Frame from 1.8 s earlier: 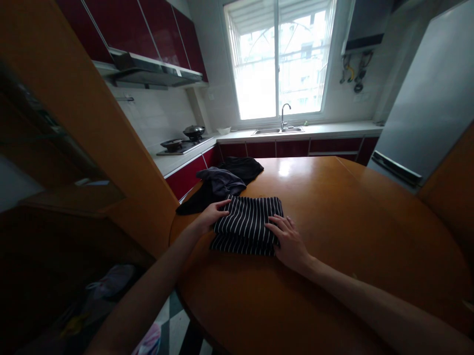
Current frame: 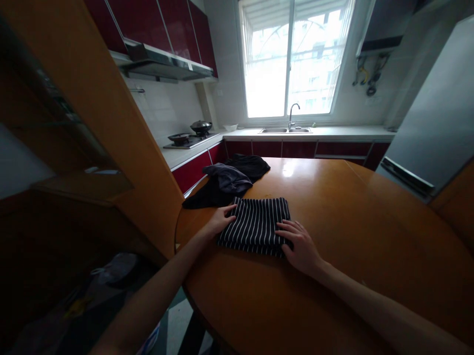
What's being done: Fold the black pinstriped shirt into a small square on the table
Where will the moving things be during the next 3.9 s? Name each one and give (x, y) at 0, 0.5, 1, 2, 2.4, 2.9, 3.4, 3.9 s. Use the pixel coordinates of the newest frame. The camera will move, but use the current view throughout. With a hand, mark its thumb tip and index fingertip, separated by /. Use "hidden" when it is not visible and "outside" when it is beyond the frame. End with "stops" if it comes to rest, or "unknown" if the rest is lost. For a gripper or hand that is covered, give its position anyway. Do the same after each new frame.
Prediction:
left hand: (236, 218)/(238, 205) (257, 212)/(260, 203) (263, 213)/(264, 204) (262, 216)/(262, 205) (257, 213)/(255, 203) (254, 210)/(251, 202) (244, 204)/(242, 198) (248, 208)/(250, 200)
right hand: (287, 245)/(274, 233) (277, 248)/(271, 232) (290, 249)/(277, 225) (278, 195)/(275, 196) (278, 200)/(280, 200) (272, 212)/(274, 203) (274, 238)/(275, 222) (285, 208)/(288, 216)

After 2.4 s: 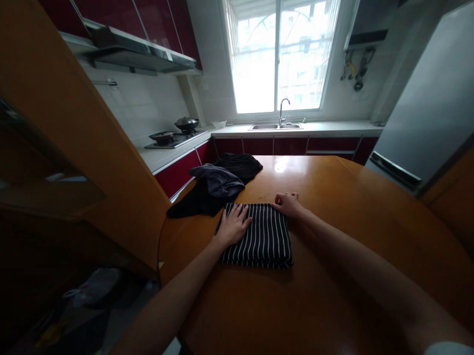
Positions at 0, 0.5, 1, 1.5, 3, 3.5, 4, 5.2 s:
black pinstriped shirt: (258, 236) (256, 235) (251, 234) (255, 234) (341, 204) (381, 203) (378, 200) (391, 198)
left hand: (251, 218)/(248, 207) (247, 216)/(244, 206) (236, 209)/(234, 202) (241, 214)/(243, 205) (326, 191)/(320, 185) (371, 197)/(362, 187) (387, 214)/(379, 202) (362, 213)/(367, 204)
right hand: (273, 203)/(275, 202) (267, 217)/(269, 207) (271, 247)/(271, 229) (281, 212)/(284, 220) unknown

